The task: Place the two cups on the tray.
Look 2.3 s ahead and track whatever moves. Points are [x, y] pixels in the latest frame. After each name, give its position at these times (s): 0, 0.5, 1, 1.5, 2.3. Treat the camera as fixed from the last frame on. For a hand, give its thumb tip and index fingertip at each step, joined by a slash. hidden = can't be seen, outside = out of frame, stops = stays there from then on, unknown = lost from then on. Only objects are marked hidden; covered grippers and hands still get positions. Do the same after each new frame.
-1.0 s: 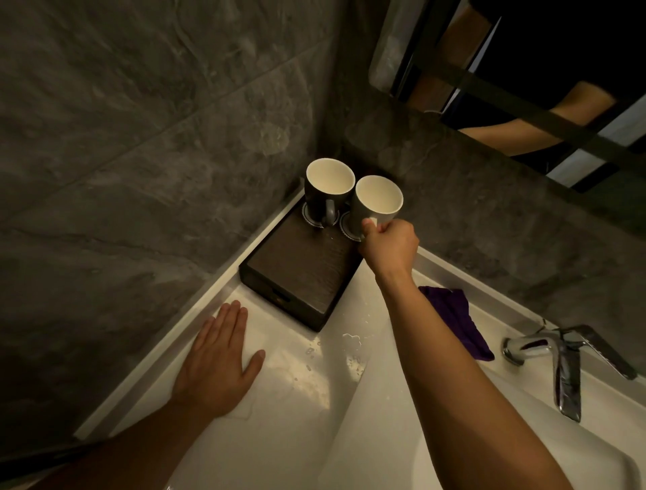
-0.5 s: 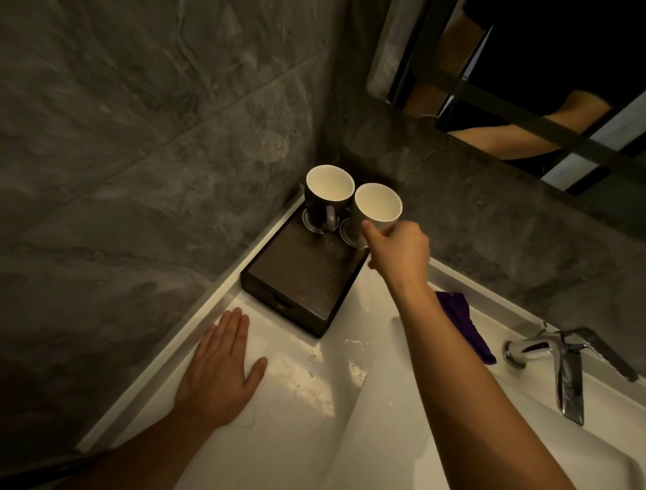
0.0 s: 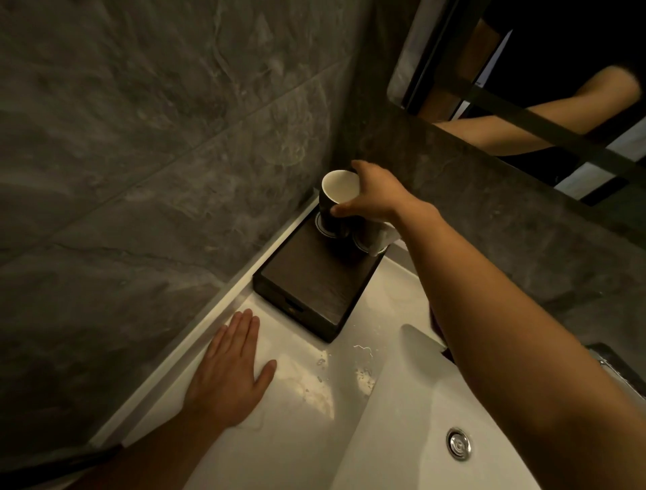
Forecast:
white mug: [378, 232] [378, 232] [378, 232] [394, 222] [392, 226]
right hand: [333, 211]/[352, 168] [324, 204]/[352, 180] [380, 228]/[391, 234] [367, 241]/[366, 251] [356, 244]/[362, 251]

